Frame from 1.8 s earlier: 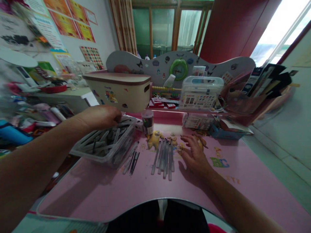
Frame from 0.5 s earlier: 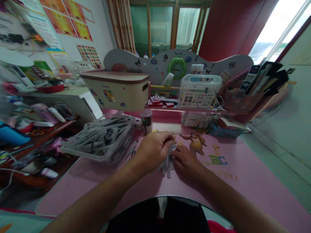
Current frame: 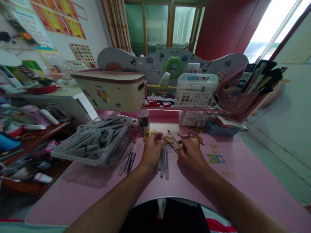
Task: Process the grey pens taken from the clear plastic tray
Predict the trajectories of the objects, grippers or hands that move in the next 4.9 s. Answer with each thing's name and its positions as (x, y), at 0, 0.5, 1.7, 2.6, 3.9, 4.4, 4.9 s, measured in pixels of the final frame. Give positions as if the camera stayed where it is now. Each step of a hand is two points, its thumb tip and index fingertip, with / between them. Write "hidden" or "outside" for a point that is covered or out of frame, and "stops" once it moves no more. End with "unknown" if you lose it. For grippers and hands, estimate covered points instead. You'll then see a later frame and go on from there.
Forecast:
grey gel pen: (175, 141) (169, 146) (163, 160) (163, 141) (163, 141) (162, 139) (152, 136)
left hand: (166, 140)/(164, 134) (174, 145)/(174, 146) (175, 151)/(174, 148) (169, 138)/(169, 140) (169, 138)/(169, 141) (166, 137)/(168, 141) (159, 136)/(159, 133)
right hand: (181, 151)/(176, 146) (172, 156)/(176, 160) (179, 143)/(182, 150) (180, 141)/(179, 148) (177, 143)/(179, 149) (177, 147)/(178, 149) (183, 141)/(188, 146)

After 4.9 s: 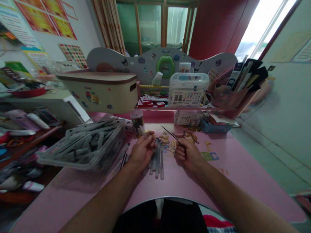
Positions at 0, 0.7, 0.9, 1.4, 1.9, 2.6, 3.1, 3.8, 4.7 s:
grey gel pen: (145, 137) (158, 153) (161, 155) (153, 143) (86, 117) (56, 119) hidden hidden hidden
grey gel pen: hidden hidden hidden hidden (161, 163) (161, 163) (161, 163) (161, 163) (170, 137)
thin black pen refill: (171, 134) (169, 144) hidden hidden hidden hidden hidden hidden hidden
left hand: (153, 136)/(153, 133) (162, 145)/(166, 143) (165, 146)/(168, 144) (159, 141)/(161, 141) (94, 124)/(98, 124) (77, 122)/(85, 124) (84, 137)/(85, 134) (111, 144)/(114, 136) unknown
right hand: (176, 140)/(182, 145) (175, 146)/(175, 141) (174, 151)/(167, 144) (173, 150)/(170, 137) (172, 151)/(168, 143) (172, 152)/(167, 143) (172, 152)/(167, 143) (166, 164)/(164, 171) (173, 149)/(174, 151)

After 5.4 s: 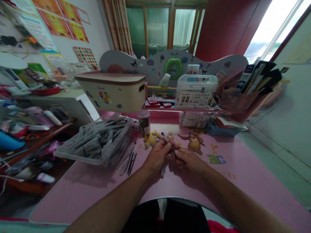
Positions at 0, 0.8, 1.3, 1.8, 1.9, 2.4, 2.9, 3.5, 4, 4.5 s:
grey gel pen: (170, 144) (171, 145) (168, 144) (163, 158) (163, 158) (164, 142) (162, 141) (162, 140) (161, 140) (159, 138)
left hand: (174, 143)/(174, 144) (175, 145)/(175, 146) (173, 142)/(172, 143) (171, 145)/(171, 141) (173, 149)/(172, 143) (171, 149)/(173, 142) (168, 138)/(168, 139) (168, 138)/(169, 140) (168, 139)/(169, 140) (164, 135)/(164, 137)
right hand: (173, 151)/(176, 155) (175, 153)/(176, 160) (172, 150)/(173, 153) (181, 140)/(181, 146) (181, 139)/(181, 147) (180, 138)/(185, 148) (180, 141)/(180, 145) (178, 144)/(180, 148) (177, 145)/(179, 146) (179, 145)/(182, 145)

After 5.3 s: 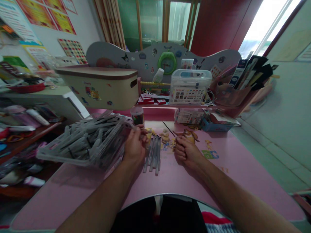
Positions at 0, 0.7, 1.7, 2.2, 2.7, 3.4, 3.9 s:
grey gel pen: (134, 128) (159, 143) (158, 139) (112, 112) hidden hidden hidden
thin black pen refill: (170, 131) (171, 144) hidden hidden hidden (142, 155) (142, 155)
left hand: (143, 127)/(143, 127) (164, 142)/(164, 141) (169, 145)/(168, 145) (109, 117)/(109, 121) (113, 125)/(110, 127) (108, 123)/(104, 125) (102, 129)/(99, 131)

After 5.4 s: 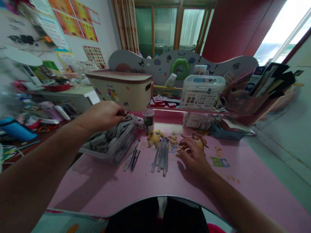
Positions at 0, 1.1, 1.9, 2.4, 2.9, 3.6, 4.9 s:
grey gel pen: (165, 161) hidden (169, 142) (167, 143) (165, 142) (165, 157) (164, 140)
grey gel pen: hidden hidden (175, 146) (174, 146) (174, 147) (183, 160) (181, 156)
left hand: (123, 117)/(123, 120) (167, 140)/(171, 138) (174, 144)/(173, 145) (176, 147)/(175, 147) (173, 145)/(172, 145) (175, 151)/(177, 148) (169, 138)/(171, 141)
right hand: (181, 157)/(177, 150) (170, 166)/(172, 164) (174, 155)/(167, 153) (175, 153)/(170, 157) (172, 154)/(169, 153) (183, 142)/(184, 150) (181, 143)/(183, 149)

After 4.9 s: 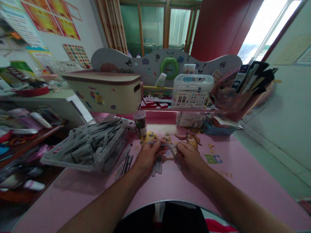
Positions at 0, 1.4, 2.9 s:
grey gel pen: (157, 143) (156, 142) (158, 159)
right hand: (175, 145)/(178, 150) (177, 148)/(181, 147) (178, 154)/(177, 146)

